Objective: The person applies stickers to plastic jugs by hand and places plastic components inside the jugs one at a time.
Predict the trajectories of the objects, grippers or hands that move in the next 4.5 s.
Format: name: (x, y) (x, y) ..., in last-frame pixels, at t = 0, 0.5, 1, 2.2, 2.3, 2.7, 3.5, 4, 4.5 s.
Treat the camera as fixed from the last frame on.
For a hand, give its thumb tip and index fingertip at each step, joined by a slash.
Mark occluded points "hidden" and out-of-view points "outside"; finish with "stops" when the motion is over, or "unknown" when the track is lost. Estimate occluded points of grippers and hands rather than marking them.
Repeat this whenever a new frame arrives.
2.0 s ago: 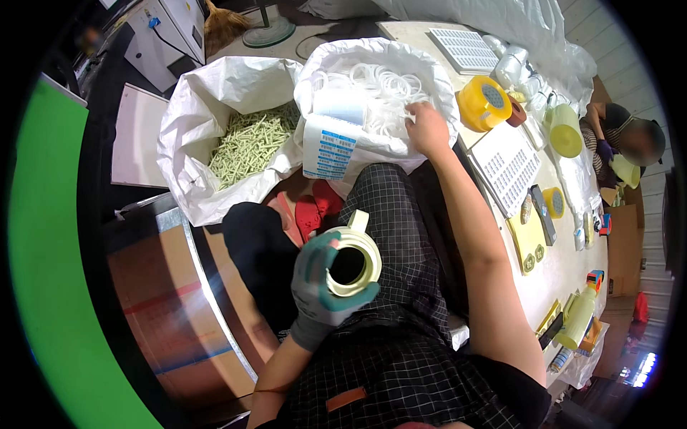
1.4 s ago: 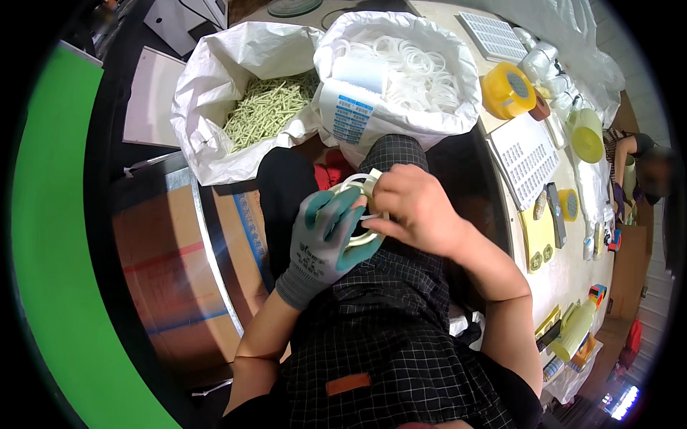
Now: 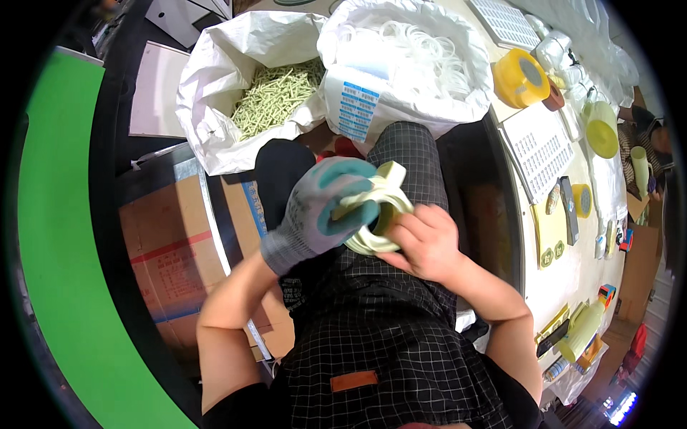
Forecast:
pale green plastic jug: (376, 212) (376, 243) (366, 256) (353, 226) (346, 229) (367, 223) (367, 185) stops
small blue and white sticker: hidden hidden hidden (293, 220) (288, 223) (296, 202) hidden hidden hidden
small blade with taped handle: (554, 199) (554, 199) (554, 199) (554, 199) (554, 199) (556, 196) (560, 190) (549, 157) (543, 150)
left hand: (368, 212)/(370, 188) (345, 130)/(309, 99) (333, 168)/(326, 147) (284, 225)/(284, 220) (286, 226)/(283, 225) (301, 239)/(292, 218) (444, 220)/(461, 187) (494, 204)/(514, 174) (495, 207)/(512, 177)
right hand: (385, 250)/(400, 237) (433, 270)/(450, 217) (425, 280)/(433, 230) (395, 288)/(408, 236) (390, 290)/(401, 242) (429, 267)/(437, 184) (547, 187)/(555, 191) (542, 159)/(543, 164) (532, 148)/(537, 159)

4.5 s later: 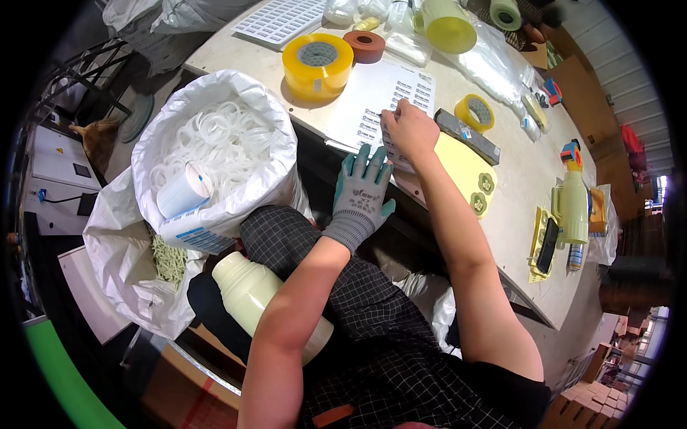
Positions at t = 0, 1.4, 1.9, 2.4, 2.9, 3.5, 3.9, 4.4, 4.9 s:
pale green plastic jug: (258, 298) (275, 314) (274, 314) (262, 328) (259, 299) stops
small blade with taped handle: (386, 116) (274, 293) (292, 260) (270, 333) (482, 198) (482, 200) (481, 200) (515, 183) (408, 247)
green flower sticker: (486, 183) (486, 183) (486, 183) (486, 183) (486, 183) (486, 183) (486, 183) (523, 172) (384, 232)
left hand: (389, 201)/(384, 161) (301, 338)/(294, 338) (300, 333)/(276, 325) (208, 281)/(206, 264) (295, 250)/(278, 216) (457, 233)/(464, 199) (457, 234)/(464, 199) (459, 233)/(466, 199) (368, 242)/(361, 228)
right hand: (383, 114)/(398, 118) (272, 307)/(283, 284) (279, 279)/(300, 258) (270, 337)/(272, 313) (474, 205)/(476, 193) (481, 207)/(483, 206) (480, 204)/(482, 202) (515, 187)/(513, 176) (399, 250)/(388, 241)

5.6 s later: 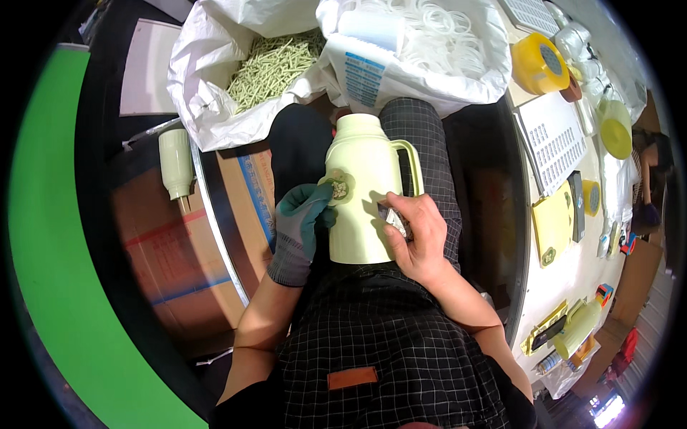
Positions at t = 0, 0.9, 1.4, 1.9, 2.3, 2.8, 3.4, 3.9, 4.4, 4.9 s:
pale green plastic jug: (365, 191) (363, 189) (613, 187) (575, 308) stops
pale green plastic jug: (176, 163) (176, 163) (176, 163) (176, 163) (176, 163) (180, 166) (196, 153) (313, 223) (330, 195) (328, 196)
small blade with taped handle: (393, 219) (385, 240) hidden hidden hidden hidden hidden (563, 200) stops
green flower sticker: (337, 187) (351, 185) (647, 197) hidden hidden hidden hidden hidden hidden hidden
pale green plastic sprue stick: (185, 204) (185, 204) (185, 204) (185, 204) (185, 204) (205, 221) (250, 254) (319, 225) (343, 244) (343, 239)
left hand: (327, 188)/(325, 192) (325, 203)/(320, 192) (343, 216)/(343, 199) (306, 189)/(291, 165) (214, 175)/(197, 183) (196, 188)/(172, 198) (206, 224)/(218, 198) (316, 261)/(288, 225) (352, 239)/(343, 221) (349, 237)/(338, 218)
right hand: (383, 225)/(390, 195) (401, 240)/(388, 215) (620, 210)/(635, 217) (544, 174)/(555, 166) (217, 280)/(188, 322) (184, 193)/(161, 241) (278, 233)/(249, 224) (326, 246)/(315, 192) (332, 228)/(326, 181) (329, 232)/(324, 185)

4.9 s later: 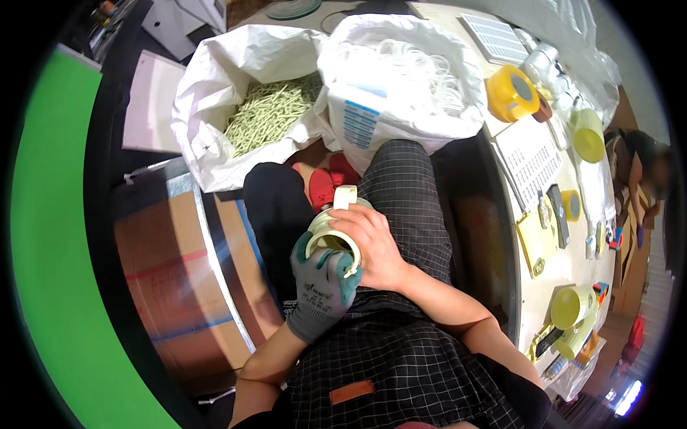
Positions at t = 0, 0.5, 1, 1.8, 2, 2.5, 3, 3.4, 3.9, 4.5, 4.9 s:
pale green plastic jug: (337, 231) (334, 236) (246, 136) (376, 229) (373, 229) (376, 224) (366, 234) (363, 219) (369, 224) (366, 229) (376, 233)
white plastic ring: hidden hidden hidden hidden (427, 95) (373, 217) (363, 231) (357, 221) (363, 227) (359, 237) (370, 239)
pale green plastic sprue stick: (350, 270) (359, 279) (246, 159) hidden hidden hidden hidden hidden hidden hidden hidden
left hand: (355, 268)/(345, 251) (357, 274)/(348, 255) (268, 174)/(196, 165) (390, 265)/(367, 211) (386, 263)/(363, 208) (374, 254)/(368, 230) (369, 254)/(358, 235) (361, 241)/(354, 217) (353, 238)/(347, 218) (350, 243)/(338, 238) (356, 236)/(344, 217)
right hand: (336, 265)/(331, 222) (338, 266)/(332, 228) (255, 166)/(238, 116) (422, 89)/(422, 87) (421, 94)/(422, 90) (370, 216)/(370, 198) (382, 270)/(381, 246) (371, 258)/(377, 239) (370, 264)/(375, 243) (368, 270)/(370, 254) (374, 272)/(389, 252)

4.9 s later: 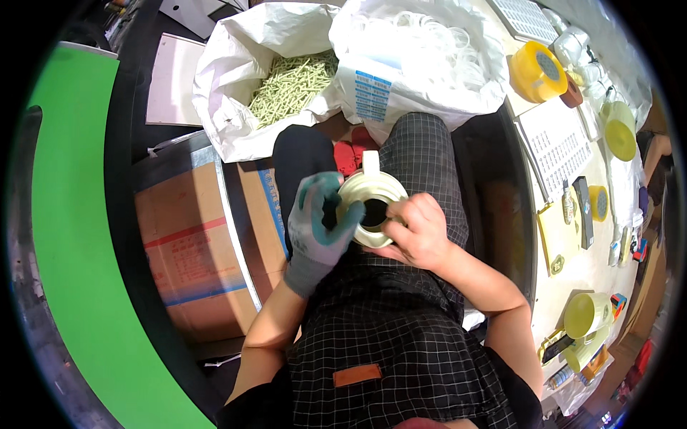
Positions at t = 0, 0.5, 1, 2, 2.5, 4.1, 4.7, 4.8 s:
pale green plastic jug: (371, 206) (402, 227) (382, 234) (371, 198) (368, 205) (373, 190) stops
small blue and white sticker: hidden hidden hidden (285, 150) (315, 188) hidden hidden hidden
small blade with taped handle: (568, 204) (568, 204) (568, 204) (568, 204) (568, 204) (563, 167) (544, 149) (549, 150)
left hand: (358, 209)/(345, 189) (377, 188)/(363, 152) (359, 83)/(343, 58) (275, 156)/(272, 151) (300, 194)/(298, 191) (499, 201)/(516, 165) (505, 199)/(520, 168) (507, 200)/(522, 169)
right hand: (376, 248)/(391, 228) (434, 275)/(450, 225) (425, 272)/(436, 218) (408, 263)/(436, 202) (401, 272)/(426, 215) (558, 179)/(564, 172) (539, 155)/(541, 144) (548, 154)/(550, 144)

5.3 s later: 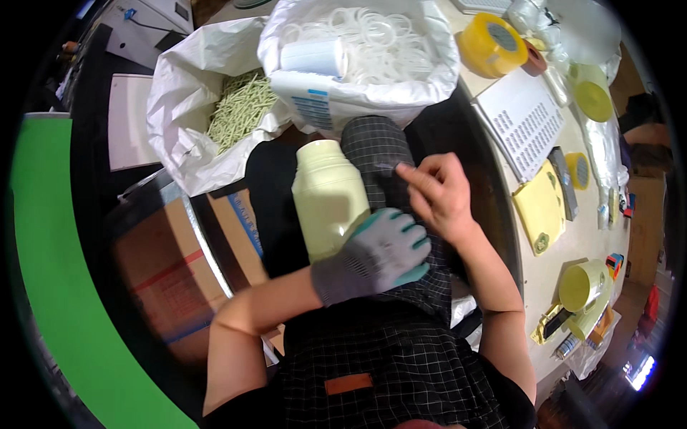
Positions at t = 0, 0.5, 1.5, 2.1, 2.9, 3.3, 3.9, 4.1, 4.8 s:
pale green plastic jug: (331, 202) (334, 225) (333, 225) (326, 233) (334, 197) stops
small blade with taped handle: (409, 175) (359, 221) (375, 213) (425, 241) (547, 238) (546, 241) (550, 250) (511, 235) (360, 228)
clear sticker with black logo: (391, 172) (336, 221) (337, 214) hidden hidden hidden hidden hidden hidden
green flower sticker: (542, 241) (542, 241) (542, 241) (542, 241) (542, 241) (542, 241) (530, 253) (485, 246) (337, 237)
left hand: (422, 266)/(421, 244) (349, 270)/(333, 250) (347, 265)/(333, 238) (272, 164)/(283, 152) (527, 232)/(537, 215) (523, 231)/(537, 215) (492, 271)/(524, 212) (465, 258)/(471, 208) (300, 234)/(295, 218)
right hand: (415, 187)/(402, 167) (368, 229)/(341, 220) (383, 222)/(362, 202) (415, 233)/(408, 222) (546, 234)/(549, 239) (540, 234)/(548, 238) (537, 249)/(549, 250) (491, 239)/(511, 230) (343, 245)/(355, 224)

